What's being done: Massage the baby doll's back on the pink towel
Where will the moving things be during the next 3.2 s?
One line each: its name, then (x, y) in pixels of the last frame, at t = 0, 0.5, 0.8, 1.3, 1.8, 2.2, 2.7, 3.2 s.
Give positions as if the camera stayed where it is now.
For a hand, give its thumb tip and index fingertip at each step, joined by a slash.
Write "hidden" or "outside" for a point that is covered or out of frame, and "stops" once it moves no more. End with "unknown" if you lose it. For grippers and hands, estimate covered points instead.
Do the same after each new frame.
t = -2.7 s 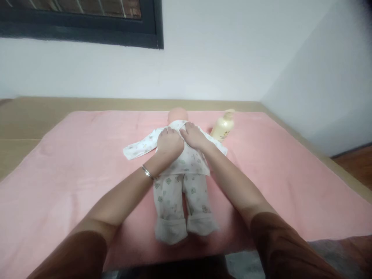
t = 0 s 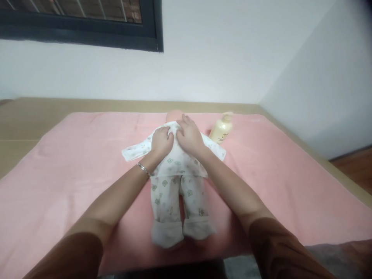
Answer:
left hand: (170, 133)/(171, 128) (171, 133)/(172, 128) (171, 132)/(172, 126) (194, 110)/(195, 109) unknown
right hand: (179, 132)/(176, 124) (178, 132)/(172, 124) (181, 127)/(175, 114) (236, 97)/(236, 77) (221, 101)/(226, 90) (217, 109)/(214, 112) (216, 111)/(213, 115) (220, 102)/(220, 97)

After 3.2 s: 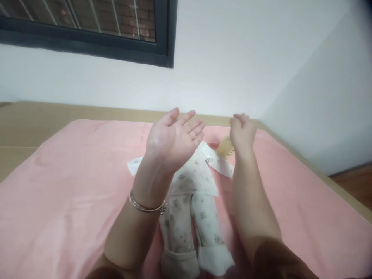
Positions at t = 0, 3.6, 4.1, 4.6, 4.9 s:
left hand: (178, 111)/(191, 110) (194, 125)/(223, 115) (178, 136)/(184, 134) (177, 140)/(180, 137) (176, 142)/(180, 138)
right hand: (234, 119)/(233, 114) (211, 143)/(193, 109) (183, 146)/(175, 138) (181, 147)/(175, 141) (180, 154)/(175, 143)

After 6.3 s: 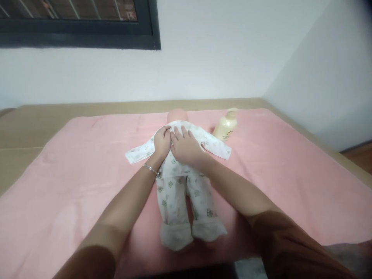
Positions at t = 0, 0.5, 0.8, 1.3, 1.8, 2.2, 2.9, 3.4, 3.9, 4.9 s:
left hand: (167, 132)/(172, 128) (167, 131)/(172, 128) (167, 131)/(171, 128) (179, 135)/(172, 127) (172, 129)/(172, 130) (181, 136)/(180, 133) (178, 135)/(174, 136) (175, 131)/(174, 135) (176, 136)/(176, 138) (175, 132)/(174, 132)
right hand: (172, 144)/(171, 131) (175, 141)/(179, 128) (175, 140)/(168, 133) (183, 127)/(185, 125) (181, 135)/(182, 137) (183, 128)/(186, 131) (183, 129)/(184, 130) (180, 135)/(179, 136) (182, 130)/(183, 131) (182, 128)/(185, 130)

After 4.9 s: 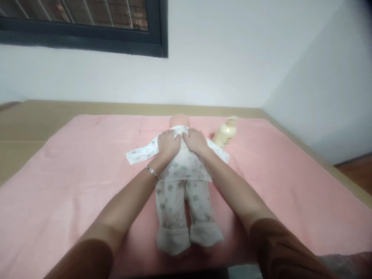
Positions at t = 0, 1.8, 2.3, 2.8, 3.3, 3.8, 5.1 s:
right hand: (184, 132)/(186, 134) (184, 134)/(185, 131) (183, 138)/(187, 141) (183, 134)/(186, 135) (183, 141)/(182, 140) (180, 135)/(178, 125) (180, 137)/(175, 128)

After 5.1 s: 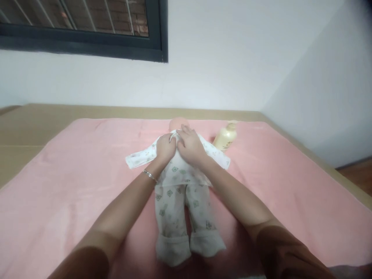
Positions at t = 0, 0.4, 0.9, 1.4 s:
left hand: (173, 137)/(177, 139) (174, 137)/(176, 135) (200, 125)/(207, 123) (206, 112)/(223, 111)
right hand: (180, 141)/(175, 132) (184, 138)/(178, 127) (240, 107)/(241, 94) (220, 114)/(221, 111)

